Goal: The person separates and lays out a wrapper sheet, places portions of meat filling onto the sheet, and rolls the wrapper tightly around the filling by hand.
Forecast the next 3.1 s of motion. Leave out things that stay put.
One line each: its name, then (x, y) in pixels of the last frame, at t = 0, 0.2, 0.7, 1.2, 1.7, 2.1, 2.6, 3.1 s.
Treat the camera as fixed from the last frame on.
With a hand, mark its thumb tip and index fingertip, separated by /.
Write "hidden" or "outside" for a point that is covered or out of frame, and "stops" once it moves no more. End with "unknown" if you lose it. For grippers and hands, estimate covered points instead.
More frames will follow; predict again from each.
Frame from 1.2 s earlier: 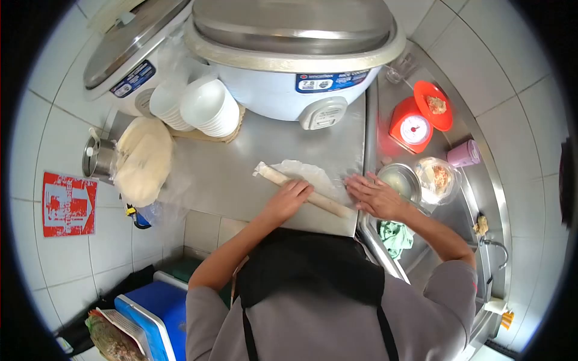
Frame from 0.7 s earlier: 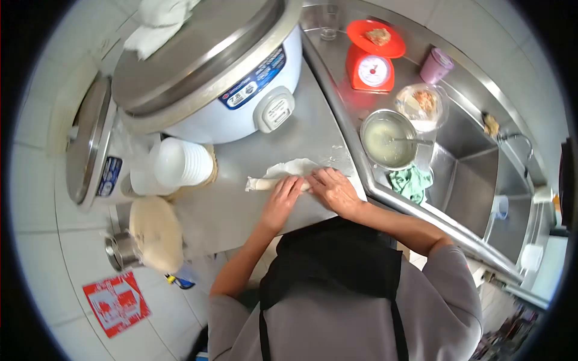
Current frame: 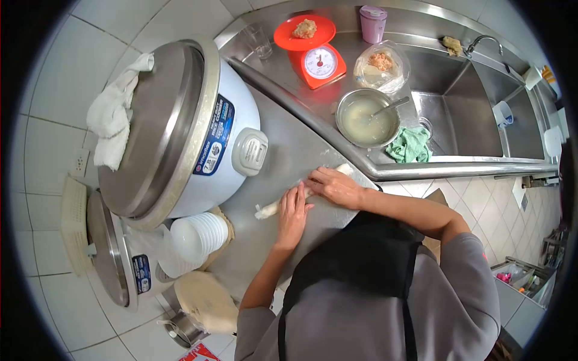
long spring roll in a pale wrapper: (303, 191) (302, 189) (295, 180) (314, 211) (303, 209) (300, 215) (311, 205) (313, 203)
left hand: (313, 207)/(302, 184) (311, 202)/(297, 178) (292, 189)/(284, 170) (305, 227)/(299, 209) (288, 224)/(278, 214) (286, 227)/(277, 220) (288, 227)/(275, 219) (286, 231)/(270, 221)
right hand: (317, 195)/(307, 182) (317, 196)/(306, 186) (304, 181)/(297, 174) (328, 207)/(319, 194) (306, 218)/(285, 208) (307, 223)/(285, 220) (322, 205)/(302, 199) (368, 144)/(374, 145)

